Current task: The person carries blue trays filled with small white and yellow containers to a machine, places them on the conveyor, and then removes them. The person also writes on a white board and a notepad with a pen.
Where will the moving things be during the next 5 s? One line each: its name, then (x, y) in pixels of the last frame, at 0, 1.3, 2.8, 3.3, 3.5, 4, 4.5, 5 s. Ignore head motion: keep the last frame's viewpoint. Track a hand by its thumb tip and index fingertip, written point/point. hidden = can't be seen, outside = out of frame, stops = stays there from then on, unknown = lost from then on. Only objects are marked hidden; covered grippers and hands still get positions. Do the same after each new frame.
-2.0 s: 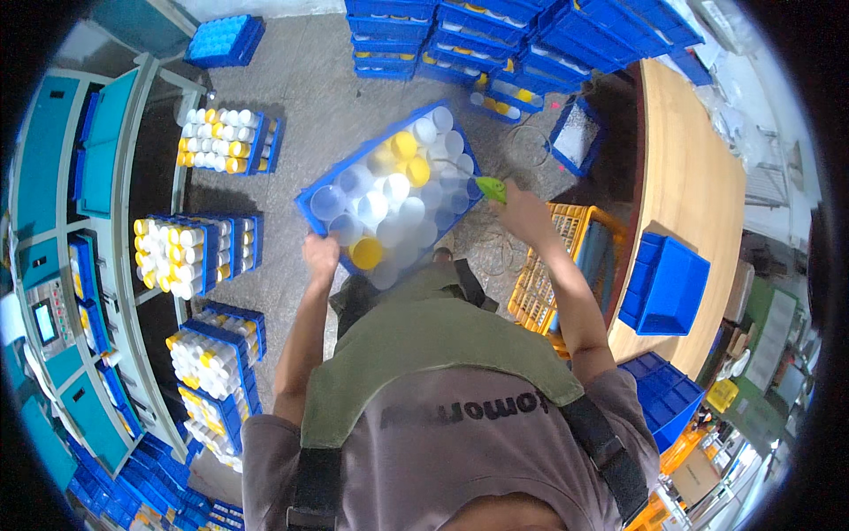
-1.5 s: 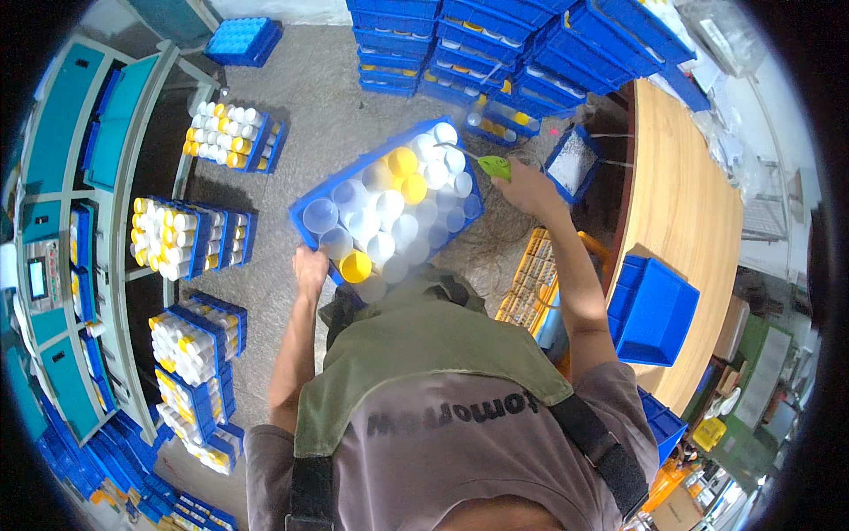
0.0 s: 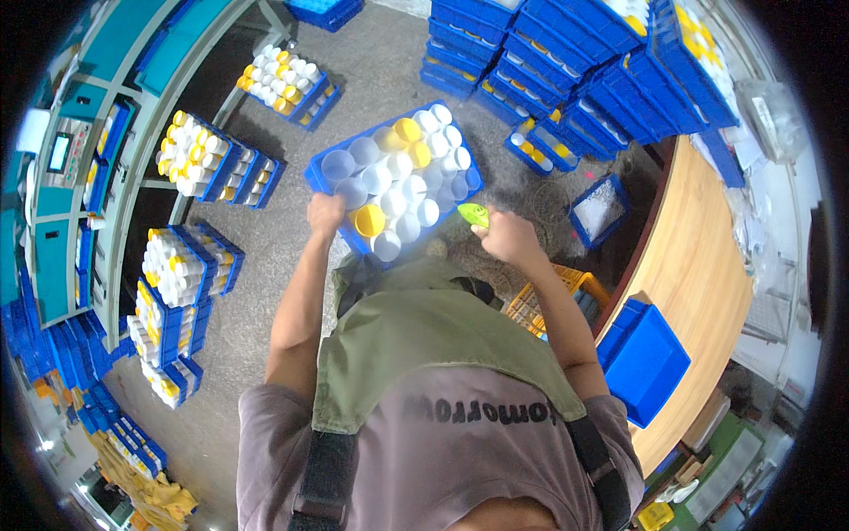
blue tray of mostly white cups with three yellow cups: (394, 181) (401, 176) (331, 105) (217, 59) (186, 76) (159, 59) stops
green air blow gun: (474, 215) (542, 201) (462, 53) (430, 41) (437, 64) (410, 45) (482, 92) (514, 143)
left hand: (337, 199)/(333, 206) (326, 198)/(330, 203) (280, 157)/(283, 164) (213, 108)/(216, 108) (195, 105)/(200, 102) (245, 61)/(253, 63) (447, 28)/(450, 40) (439, 19)/(441, 21)
right hand: (478, 230)/(489, 217) (539, 213)/(554, 207) (463, 65)/(480, 51) (421, 45)/(441, 41) (429, 71)/(445, 67) (401, 57)/(425, 42) (458, 94)/(472, 94) (493, 145)/(508, 145)

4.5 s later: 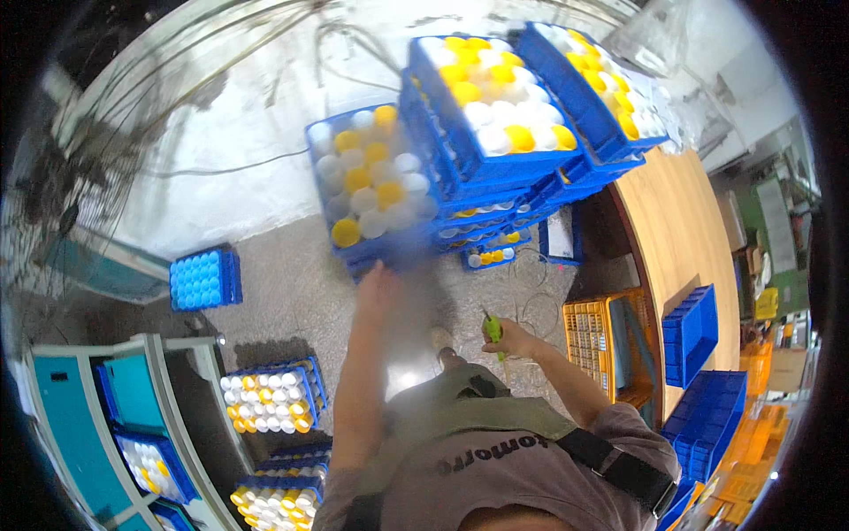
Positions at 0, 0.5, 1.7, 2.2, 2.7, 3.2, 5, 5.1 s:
blue tray of mixed white and yellow cups: (371, 179) (354, 192) (433, 416) (490, 403) (497, 402) (489, 413) (463, 423) (453, 422)
green air blow gun: (494, 331) (537, 332) (506, 347) (547, 332) (548, 322) (537, 384) (549, 385) (548, 404)
left hand: (378, 267)/(383, 268) (361, 264)/(356, 256) (415, 461)/(408, 457) (458, 455)/(451, 451) (461, 454)/(455, 452) (462, 445)/(436, 452) (435, 462)/(434, 460) (428, 458)/(427, 457)
right hand: (483, 353)/(487, 338) (531, 354)/(533, 337) (514, 358)/(521, 340) (555, 345)/(553, 317) (556, 333)/(557, 311) (550, 392)/(542, 367) (559, 392)/(555, 374) (559, 409)/(552, 390)

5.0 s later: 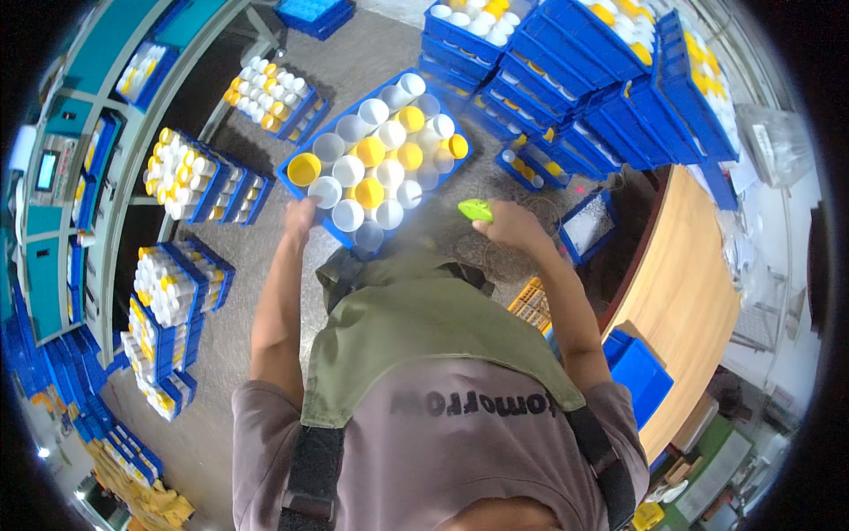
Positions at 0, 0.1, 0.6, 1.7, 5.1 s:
blue tray of mixed white and yellow cups: (375, 162) (370, 159) (355, 166) (277, 132) (103, 70)
green air blow gun: (475, 211) (457, 223) (454, 206) (699, 287) hidden
left hand: (317, 198)/(318, 204) (317, 192)/(316, 200) (311, 199)/(312, 206) (252, 200)/(254, 195) unknown
right hand: (477, 225)/(490, 213) (461, 236)/(473, 220) (460, 227)/(470, 199) (704, 284)/(712, 293) (59, 166)/(57, 167)

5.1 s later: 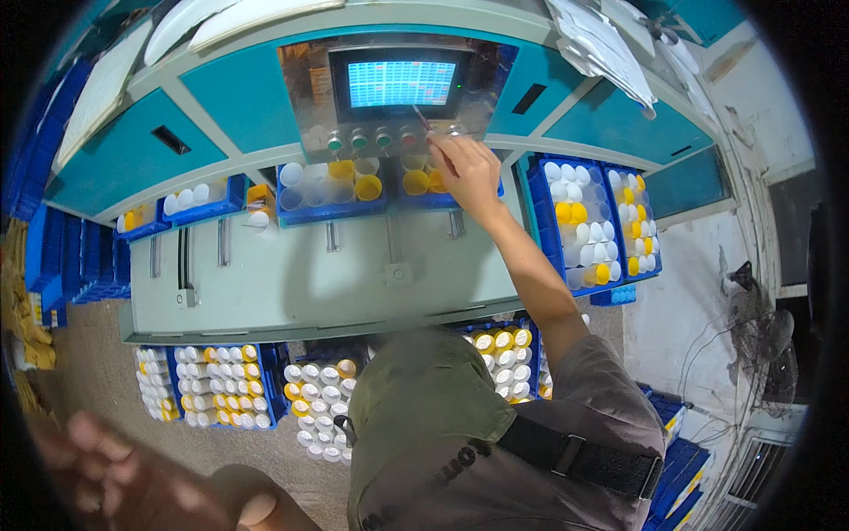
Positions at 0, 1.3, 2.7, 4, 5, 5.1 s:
thin dark pen: (424, 122) (419, 84) (416, 84) (405, 188) (438, 209) (447, 200)
white shoe-sole-shaped board with handwriting: (190, 20) (190, 20) (190, 20) (190, 20) outside (257, 4)
right hand: (439, 147)/(437, 139) (437, 112)/(434, 102) (433, 112)/(430, 101) (402, 205)/(401, 185) (439, 229)/(430, 211) (451, 216)/(434, 197)

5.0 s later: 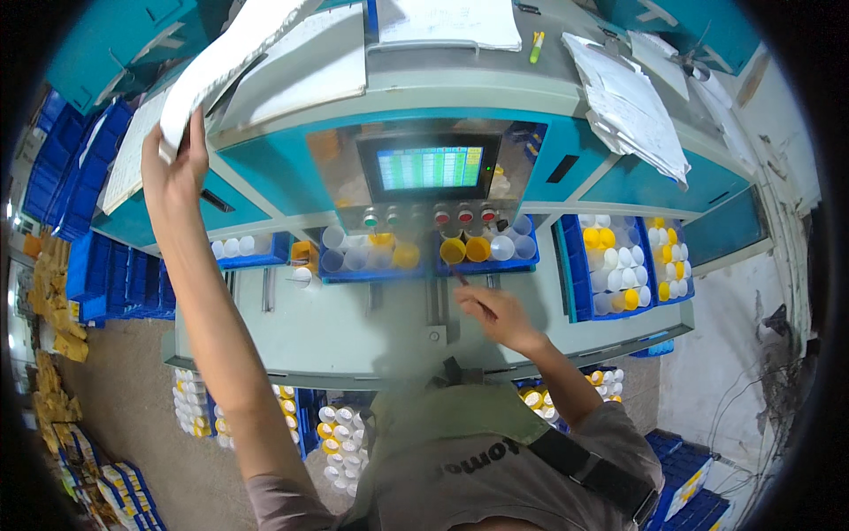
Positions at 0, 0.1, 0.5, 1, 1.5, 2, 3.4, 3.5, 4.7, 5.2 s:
white shoe-sole-shaped board with handwriting: (232, 53) (280, 91) (364, 328) (347, 364) (357, 386) (382, 388) (369, 385) (369, 384) stops
left hand: (158, 127)/(178, 112) (166, 196)/(185, 174) (297, 394)/(292, 364) (379, 391)/(376, 379) (363, 400)/(345, 376) (374, 404)/(356, 368) (376, 404)/(356, 368) (375, 405)/(356, 369) (369, 399)/(352, 363) (371, 400)/(353, 363)
right hand: (468, 308)/(461, 290) (477, 302)/(463, 281) (518, 277)/(478, 268) (501, 311)/(459, 299) (532, 406)/(536, 388) unknown

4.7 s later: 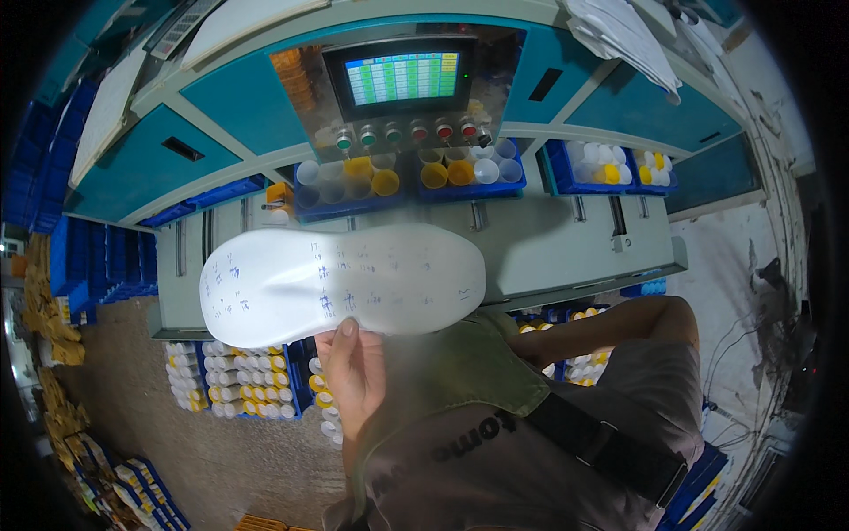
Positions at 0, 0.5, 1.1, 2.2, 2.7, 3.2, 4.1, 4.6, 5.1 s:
white shoe-sole-shaped board with handwriting: (342, 283) (344, 285) (342, 282) (337, 284) (336, 284) (334, 286) (333, 295) stops

